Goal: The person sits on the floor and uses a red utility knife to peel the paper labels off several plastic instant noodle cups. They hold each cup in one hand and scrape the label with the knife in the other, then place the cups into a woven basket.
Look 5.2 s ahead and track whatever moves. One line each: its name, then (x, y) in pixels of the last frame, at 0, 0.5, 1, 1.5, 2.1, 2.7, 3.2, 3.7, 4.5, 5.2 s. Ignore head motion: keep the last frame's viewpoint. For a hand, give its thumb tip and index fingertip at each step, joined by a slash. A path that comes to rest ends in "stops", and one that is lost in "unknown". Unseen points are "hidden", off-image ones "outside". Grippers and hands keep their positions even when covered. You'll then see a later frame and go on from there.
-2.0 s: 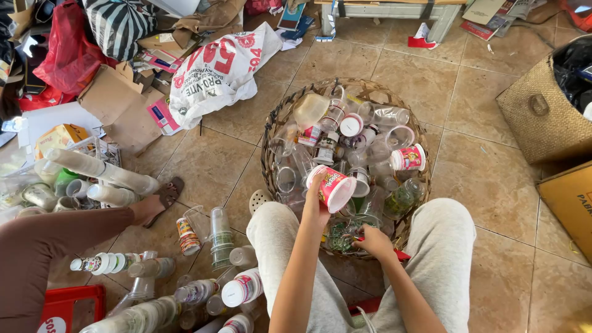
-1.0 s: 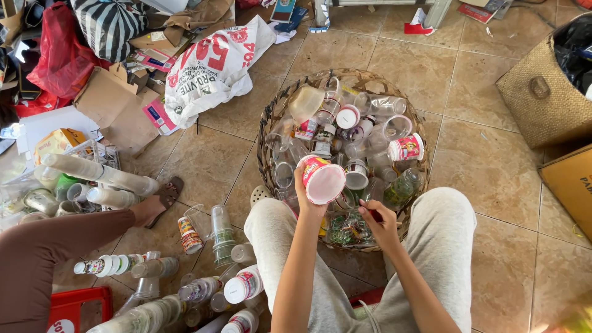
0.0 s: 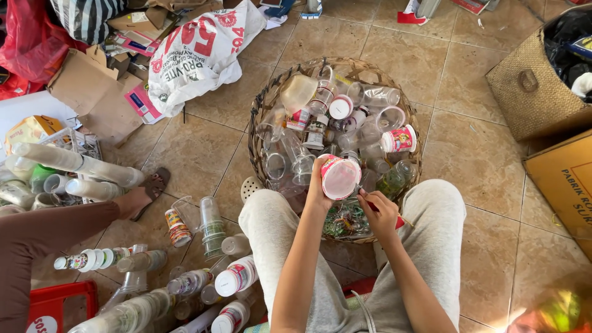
pink and white plastic cup: (339, 177) (329, 180) (333, 180) (343, 179) (351, 178) (339, 182) (340, 187) (321, 206) (315, 211) (317, 209)
red utility knife: (381, 211) (382, 208) (396, 197) (381, 213) (385, 218) (373, 220) (375, 218) (362, 211) (348, 219) (348, 232)
left hand: (324, 154)/(335, 160) (314, 160)/(328, 164) (318, 158)/(332, 163) (339, 160)/(338, 164) (347, 157)/(342, 164) (336, 164)/(327, 171) (335, 169)/(328, 176) (307, 193)/(317, 195) (303, 196)/(318, 198) (299, 197)/(319, 197)
right hand: (357, 193)/(361, 201) (361, 194)/(366, 204) (389, 183)/(388, 190) (369, 188)/(380, 186) (372, 191)/(385, 186) (359, 194)/(368, 187) (360, 196)/(370, 189) (346, 209)/(352, 199) (338, 213)/(340, 209) (340, 214)/(342, 204)

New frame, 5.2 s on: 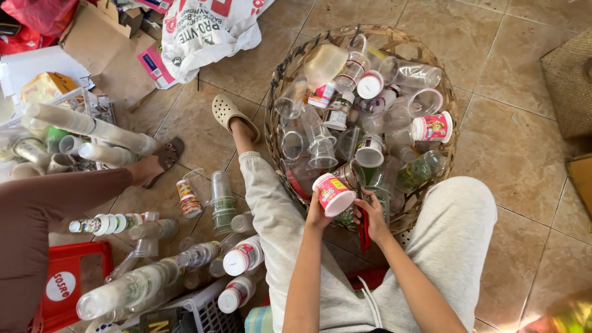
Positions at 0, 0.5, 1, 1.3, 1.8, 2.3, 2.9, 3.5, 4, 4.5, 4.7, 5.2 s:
pink and white plastic cup: (333, 194) (335, 190) (335, 191) (327, 187) (329, 180) (333, 180) (329, 190) (288, 157) (297, 117) (287, 145) (282, 156) (286, 150)
red utility knife: (363, 220) (364, 222) (366, 226) (371, 228) (373, 223) (379, 221) (396, 203) (426, 153) (463, 127) (436, 133) (430, 140) (413, 140)
left hand: (316, 181)/(336, 181) (320, 183)/(336, 184) (318, 180)/(337, 182) (307, 174)/(330, 174) (309, 167)/(332, 167) (312, 169)/(335, 169) (279, 182)/(303, 174) (256, 154)/(274, 142) (278, 101)/(291, 114) (300, 141)/(279, 123) (294, 161)/(273, 139) (302, 151)/(285, 135)
right hand: (356, 200)/(360, 191) (354, 200)/(362, 190) (356, 200)/(361, 193) (357, 202)/(365, 194) (355, 197)/(360, 188) (362, 195)/(355, 195) (368, 189)/(363, 198) (405, 152)/(410, 162) (460, 124)/(455, 118) (399, 124)/(394, 140) (384, 119)/(384, 139) (393, 92)/(384, 114)

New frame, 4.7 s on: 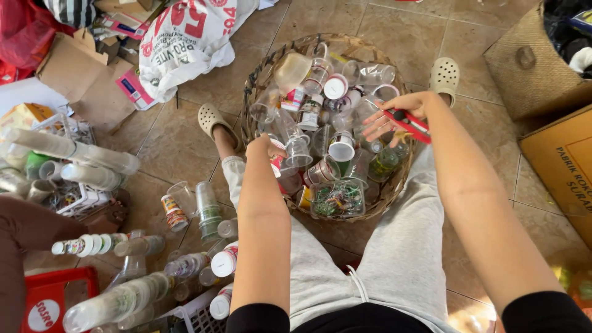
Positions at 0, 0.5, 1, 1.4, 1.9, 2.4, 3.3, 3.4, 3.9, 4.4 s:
pink and white plastic cup: (276, 157) (278, 150) (339, 195) (345, 212) (345, 214) (347, 211) (342, 205) (348, 203) (338, 176) (323, 181)
red utility knife: (405, 121) (391, 123) (371, 140) (386, 173) (394, 171) (398, 169) (406, 163) (405, 162) (407, 172) (354, 199)
left hand: (287, 160)/(265, 143) (294, 149)/(276, 137) (346, 195)/(353, 153) (343, 207)/(360, 170) (332, 203)/(366, 164) (337, 199)/(364, 162) (328, 194)/(360, 166) (339, 192)/(360, 165) (315, 169)/(325, 162) (298, 173)/(320, 165)
right hand: (363, 107)/(366, 125) (368, 83)/(364, 104) (369, 104)/(342, 104) (401, 140)/(383, 130) (378, 177)/(381, 160) (371, 180)/(384, 157) (380, 172)/(394, 158) (383, 170)/(395, 157) (432, 166)/(397, 166) (348, 210)/(342, 194)

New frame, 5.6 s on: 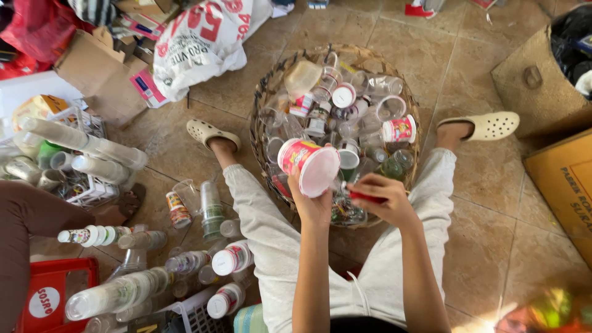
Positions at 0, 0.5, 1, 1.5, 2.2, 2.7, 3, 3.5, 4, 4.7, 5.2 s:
pink and white plastic cup: (308, 166) (303, 166) (304, 167) (319, 165) (335, 170) (312, 166) (309, 166) (307, 169) (304, 171) (310, 173) (334, 170)
red utility knife: (359, 193) (352, 191) (356, 184) (374, 176) (382, 176) (361, 197) (361, 194) (371, 181) (365, 192) (376, 187) (365, 197)
left hand: (290, 165)/(306, 155) (284, 174)/(302, 160) (291, 176)/(302, 166) (301, 163)/(316, 160) (315, 158)/(331, 161) (286, 167)/(308, 156) (285, 177)/(305, 161) (290, 180)/(305, 164) (286, 181)/(301, 165) (284, 174)/(307, 159) (330, 177)/(316, 164)
right hand: (353, 201)/(348, 187) (348, 200)/(345, 190) (350, 189)/(350, 179) (366, 178)/(366, 169) (372, 178)/(373, 169) (354, 205)/(351, 195) (354, 203)/(352, 193) (362, 185)/(363, 175) (360, 196)/(359, 187) (377, 185)/(372, 168) (361, 201)/(352, 182)

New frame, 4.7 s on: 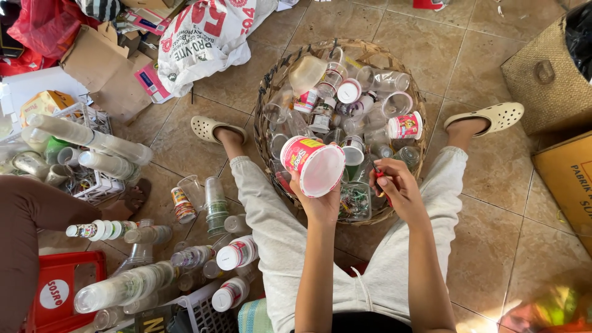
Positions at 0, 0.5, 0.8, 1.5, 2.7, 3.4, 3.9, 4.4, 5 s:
pink and white plastic cup: (313, 165) (337, 162) (345, 163) (356, 164) (350, 165) (346, 162) (340, 162) (326, 163) (323, 165)
red utility knife: (380, 179) (369, 190) (375, 193) (380, 189) (393, 181) (380, 181) (378, 175) (355, 183) (361, 185)
left hand: (287, 166)/(310, 150) (333, 169)/(319, 155) (345, 168)/(322, 153) (358, 173)/(340, 155) (361, 173)/(334, 158) (357, 169)/(329, 156) (355, 166)/(321, 154) (329, 164)/(303, 157) (340, 167)/(302, 159)
right hand: (382, 177)/(377, 160) (364, 194)/(356, 174) (367, 194)/(359, 178) (370, 189)/(362, 185) (382, 176)/(376, 174) (373, 173)/(367, 162) (370, 168)/(364, 156) (346, 185)/(339, 180) (352, 182)/(342, 180)

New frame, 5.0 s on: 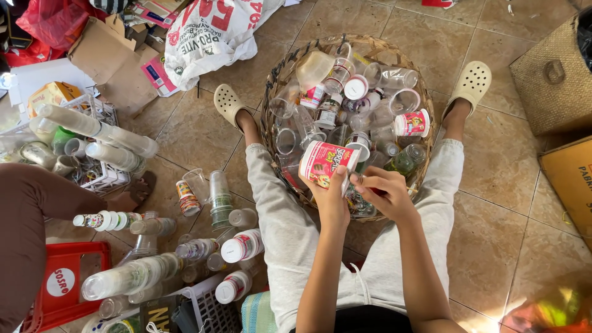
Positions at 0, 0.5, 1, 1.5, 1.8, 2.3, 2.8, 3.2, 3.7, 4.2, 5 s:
pink and white plastic cup: (329, 166) (326, 167) (333, 165) (350, 168) (356, 167) (364, 166) (364, 164) (359, 166) (356, 164) (355, 162) (352, 160)
red utility knife: (368, 186) (367, 180) (377, 180) (396, 181) (403, 186) (401, 189) (383, 188) (395, 177) (389, 182) (386, 179) (383, 178)
left hand: (347, 168)/(308, 159) (346, 167)/(306, 161) (354, 166)/(310, 159) (369, 172)/(326, 156) (372, 176)/(328, 156) (362, 184)/(348, 162) (353, 168)/(360, 157) (361, 171)/(355, 160) (361, 168)/(353, 157) (363, 167)/(352, 156) (358, 164)/(347, 155)
right hand: (359, 183)/(348, 181) (356, 176)/(345, 170) (365, 176)/(355, 170) (383, 176)/(378, 176) (393, 184)/(388, 179) (390, 186)/(385, 181) (373, 184)/(364, 180) (384, 173)/(374, 164) (377, 172)/(370, 164) (375, 171)/(370, 166) (373, 168)/(367, 159)

